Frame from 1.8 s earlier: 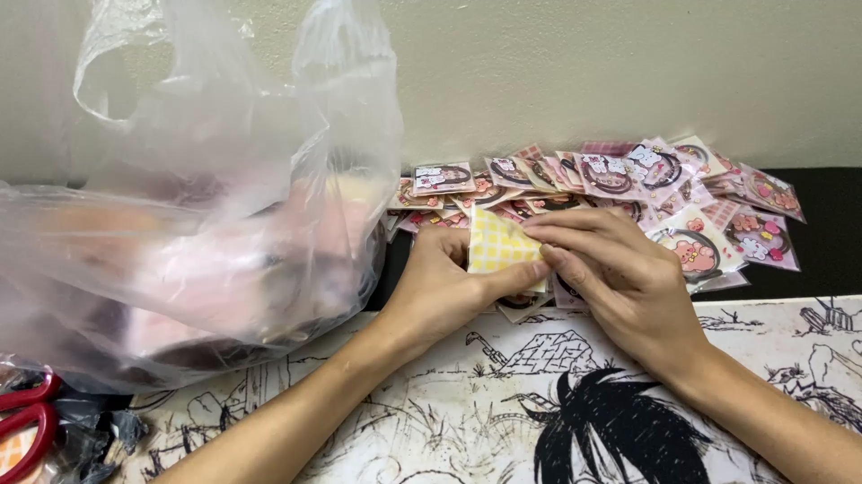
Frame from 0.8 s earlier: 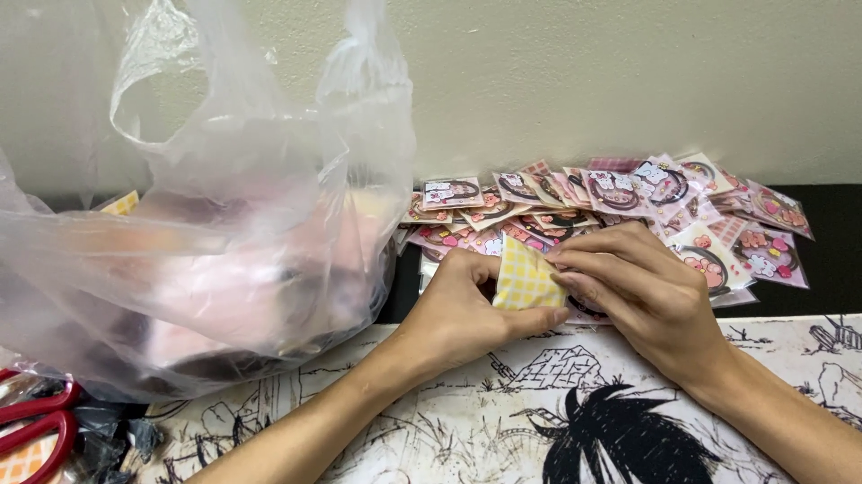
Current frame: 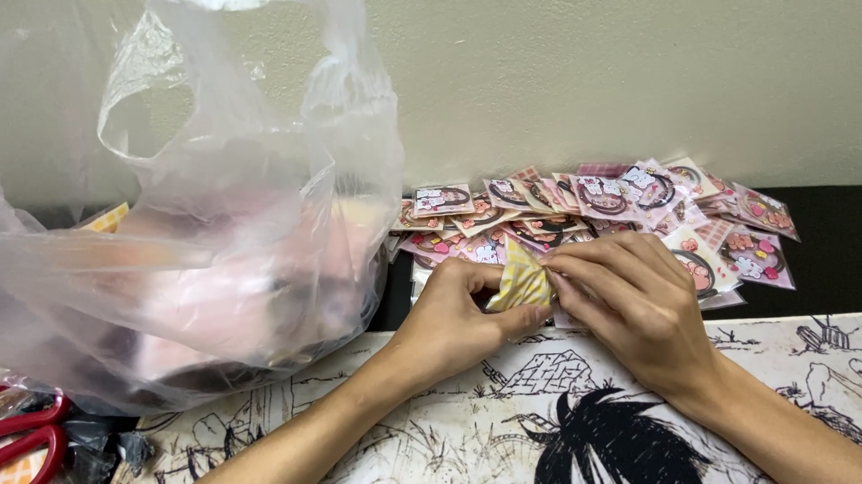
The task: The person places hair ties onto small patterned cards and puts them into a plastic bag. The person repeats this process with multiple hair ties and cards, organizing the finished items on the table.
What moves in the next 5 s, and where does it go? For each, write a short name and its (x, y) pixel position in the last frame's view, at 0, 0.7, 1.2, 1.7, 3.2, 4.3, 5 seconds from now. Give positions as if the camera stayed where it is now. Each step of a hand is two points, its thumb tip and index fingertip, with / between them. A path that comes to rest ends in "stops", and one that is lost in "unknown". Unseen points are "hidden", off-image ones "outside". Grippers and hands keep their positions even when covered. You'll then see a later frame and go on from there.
yellow checkered card in clear sleeve: (521, 281) (540, 270) (545, 261) (543, 261) (537, 244) (536, 259) (541, 253)
left hand: (548, 308)/(549, 312) (551, 279)/(552, 319) (543, 267)/(545, 308) (533, 260)/(540, 302) (534, 260)/(538, 301) (536, 269)/(534, 239) (540, 270)/(544, 258)
right hand: (552, 284)/(549, 258) (575, 261)/(575, 233) (586, 244)/(579, 227) (586, 248)/(581, 225) (597, 241)/(572, 226) (583, 264)/(594, 223) (569, 289)/(565, 240)

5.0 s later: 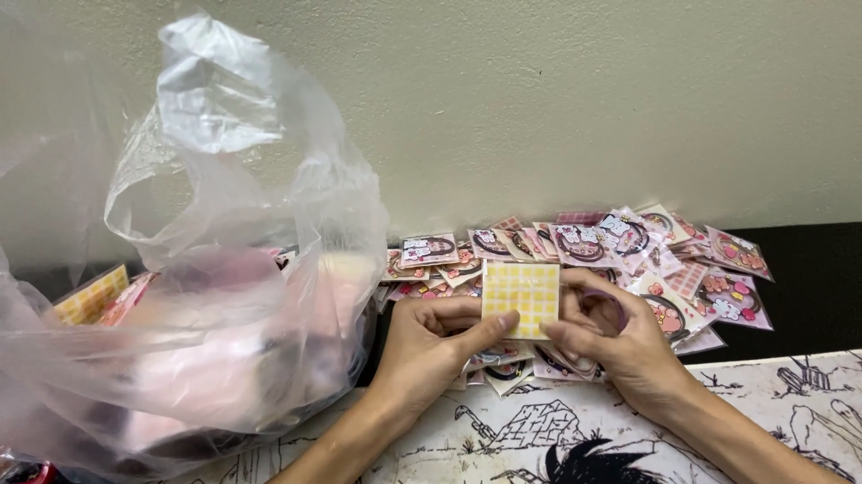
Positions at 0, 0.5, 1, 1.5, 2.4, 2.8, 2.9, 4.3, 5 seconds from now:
yellow checkered card in clear sleeve: (520, 300) (539, 325) (538, 325) (538, 326) (510, 332) (510, 327) (510, 327) (504, 307) (426, 235)
purple hair ties: (605, 308) (605, 309) (604, 307) (605, 306) (599, 314) (600, 312) (600, 312) (507, 280) (462, 234)
left hand: (517, 319)/(522, 306) (534, 346)/(534, 332) (530, 344)/(532, 334) (532, 343)/(533, 335) (517, 310)/(519, 311) (487, 287)/(505, 297) (487, 287)/(504, 299) (494, 293)/(499, 332) unknown
right hand: (550, 334)/(544, 285) (552, 300)/(536, 311) (548, 302)/(535, 303) (547, 303)/(536, 300) (535, 311)/(537, 331) (546, 299)/(538, 318) (545, 299)/(536, 316) (566, 298)/(558, 269) unknown

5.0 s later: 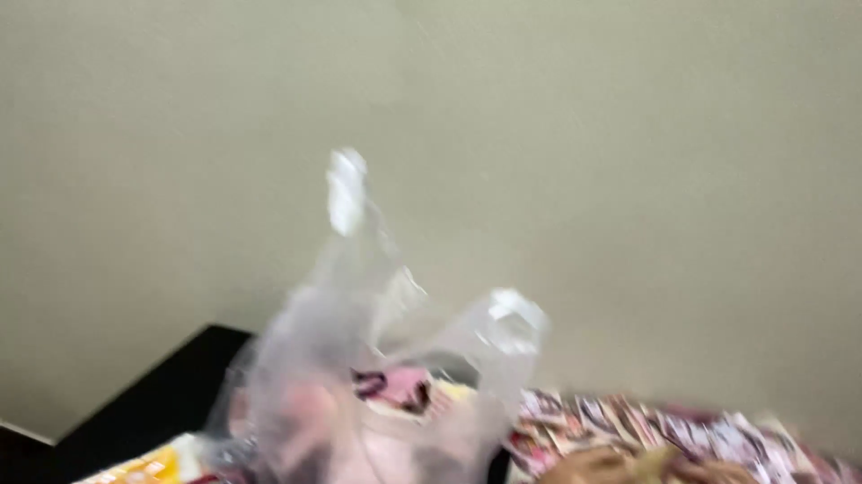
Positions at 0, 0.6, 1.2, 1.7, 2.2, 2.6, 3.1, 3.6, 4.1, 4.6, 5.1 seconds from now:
yellow checkered card in clear sleeve: (554, 448) (500, 366) hidden hidden hidden hidden hidden hidden hidden hidden hidden
purple hair ties: (582, 456) (547, 400) hidden hidden hidden hidden hidden hidden hidden hidden hidden
translucent plastic bag: (370, 403) outside (417, 442) (352, 444) stops

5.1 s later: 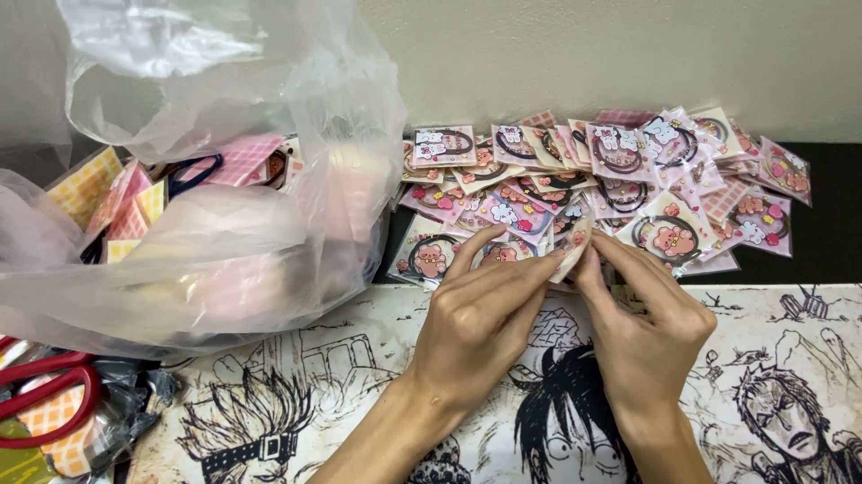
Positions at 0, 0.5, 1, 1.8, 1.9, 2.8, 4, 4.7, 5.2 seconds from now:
yellow checkered card in clear sleeve: (574, 246) (577, 256) (570, 263) (550, 245) (545, 244) (567, 269) (565, 270) (523, 280) (533, 273)
pink hair ties: hidden hidden hidden hidden hidden hidden (642, 276) (618, 283) (627, 276)
left hand: (553, 287)/(565, 258) (553, 288)/(566, 252) (543, 276)/(543, 246) (534, 266)/(522, 233) (533, 268)/(515, 218) (555, 280)/(561, 268) (553, 277)/(560, 267) (546, 260)/(552, 269) (514, 238)/(538, 279)
right hand: (584, 254)/(595, 232) (600, 248)/(614, 223) (628, 238)/(652, 224) (714, 238)/(722, 250) (681, 240)/(706, 259) (621, 238)/(588, 251) (590, 253)/(574, 254) (560, 275)/(554, 256) (568, 254)/(559, 249)

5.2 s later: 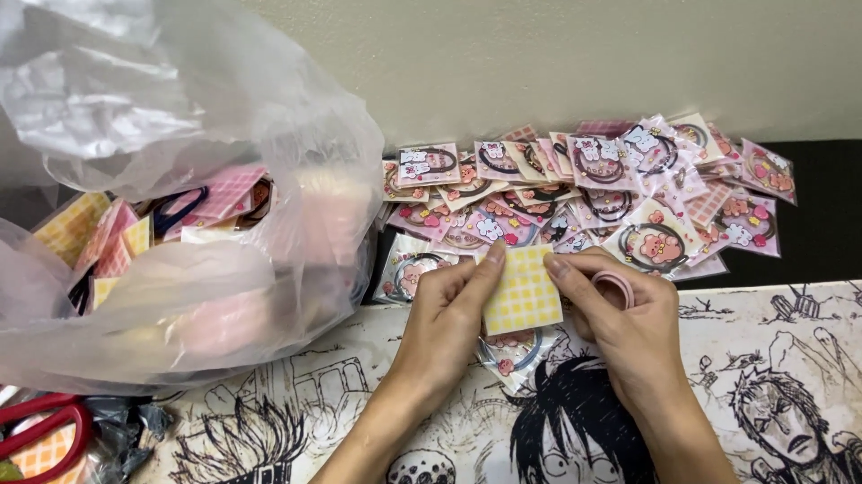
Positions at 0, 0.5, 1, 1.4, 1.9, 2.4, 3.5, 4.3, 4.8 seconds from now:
yellow checkered card in clear sleeve: (520, 289) (526, 303) (526, 329) (510, 277) (520, 277) (642, 134) hidden hidden hidden
pink hair ties: (613, 288) (599, 298) (559, 313) (522, 245) (529, 257) (705, 139) hidden hidden hidden
yellow checkered card packet with blue hair ties: (516, 354) (516, 354) (516, 354) (516, 354) (516, 354) hidden hidden (520, 326) (515, 308)
translucent plastic bag: (189, 239) (189, 239) (189, 239) (189, 239) (189, 239) (189, 239) (164, 259) (173, 247) (173, 247)
left hand: (499, 256)/(525, 295) (518, 273)/(529, 257) (557, 318)/(564, 301) (494, 254)/(516, 246) (496, 257)/(527, 247) unknown
right hand: (553, 269)/(545, 264) (538, 281)/(573, 209) (500, 321)/(530, 225) (573, 270)/(571, 261) (580, 262)/(555, 253) (692, 138)/(662, 145) outside/(29, 321) (487, 365)/(504, 289) (506, 304)/(525, 248)

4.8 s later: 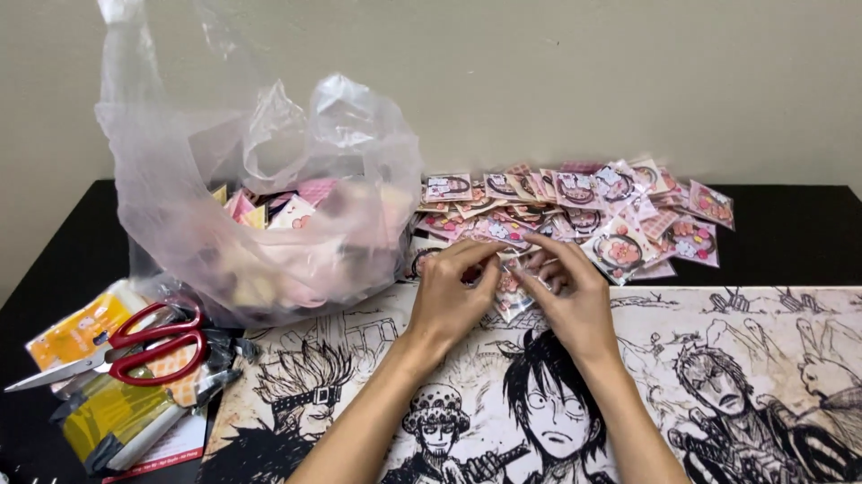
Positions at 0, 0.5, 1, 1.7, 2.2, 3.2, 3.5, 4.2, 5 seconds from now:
yellow checkered card packet with blue hair ties: (515, 289) (539, 276) (513, 249) (493, 254) (503, 244) (515, 248) (523, 244) (526, 245) (534, 244)
left hand: (496, 263)/(509, 250) (498, 283)/(531, 258) (515, 254)/(515, 251) (497, 242)/(503, 238) (500, 249)/(502, 237) (513, 254)/(513, 228) (521, 266)/(516, 242) (518, 273)/(520, 260) (516, 271)/(521, 258)
right hand: (507, 279)/(521, 239) (559, 250)/(566, 231) (537, 237)/(543, 213) (506, 259)/(513, 232) (520, 248)/(526, 226) (519, 253)/(524, 231) (523, 258)/(527, 233) (529, 251)/(532, 234) (533, 245)/(537, 231)

